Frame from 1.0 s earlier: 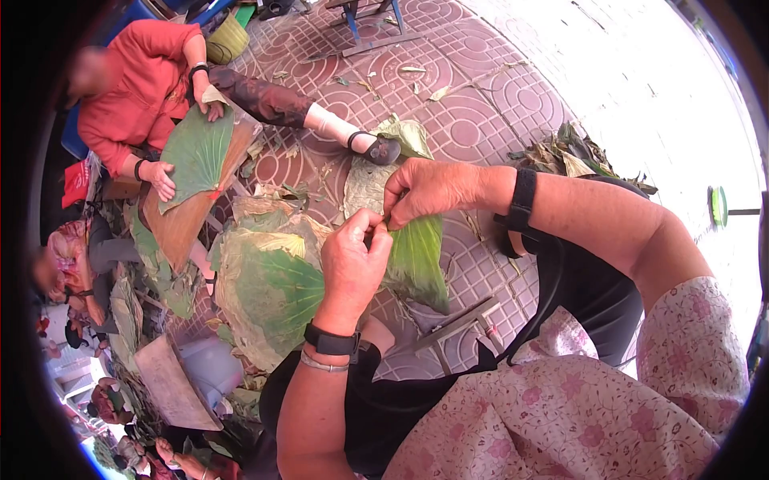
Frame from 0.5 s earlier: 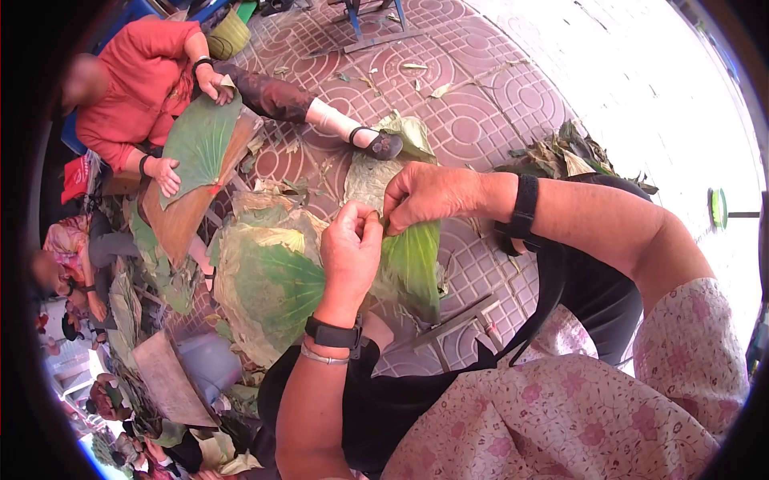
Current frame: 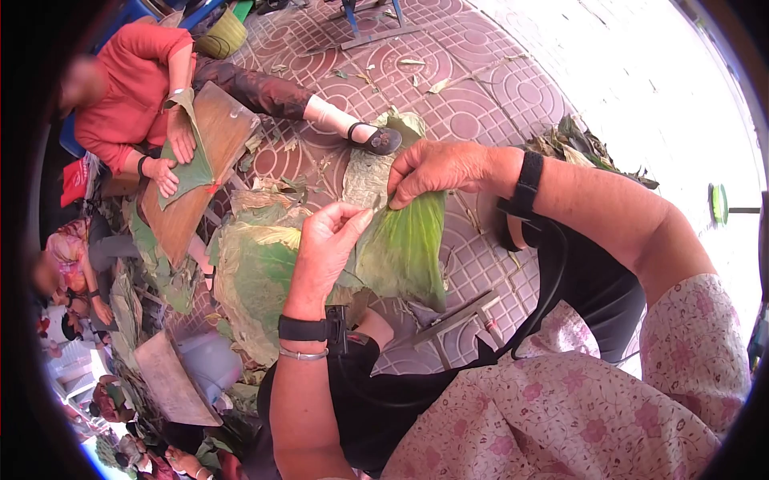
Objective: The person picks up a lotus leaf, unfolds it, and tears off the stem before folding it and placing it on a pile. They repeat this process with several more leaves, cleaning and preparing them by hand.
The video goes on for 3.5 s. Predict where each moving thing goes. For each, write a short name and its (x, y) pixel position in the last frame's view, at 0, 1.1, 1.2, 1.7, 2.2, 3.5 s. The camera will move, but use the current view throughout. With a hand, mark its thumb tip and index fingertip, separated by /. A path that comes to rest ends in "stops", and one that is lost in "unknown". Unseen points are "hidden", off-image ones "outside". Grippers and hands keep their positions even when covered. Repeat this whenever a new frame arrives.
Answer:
green lotus leaf: (402, 246) (388, 231) (392, 221) (426, 141) (419, 217) (395, 220)
grey-green lotus leaf scrap: hidden (319, 244) (314, 243) (348, 273) hidden hidden
left hand: (366, 214)/(367, 211) (296, 202)/(302, 203) (284, 207)/(292, 208) (330, 238)/(334, 243) (370, 207)/(345, 180) (340, 199)/(309, 175)
right hand: (396, 207)/(389, 203) (396, 183)/(394, 175) (399, 175)/(396, 166) (438, 92)/(436, 90) (407, 176)/(402, 170) (399, 179)/(388, 177)

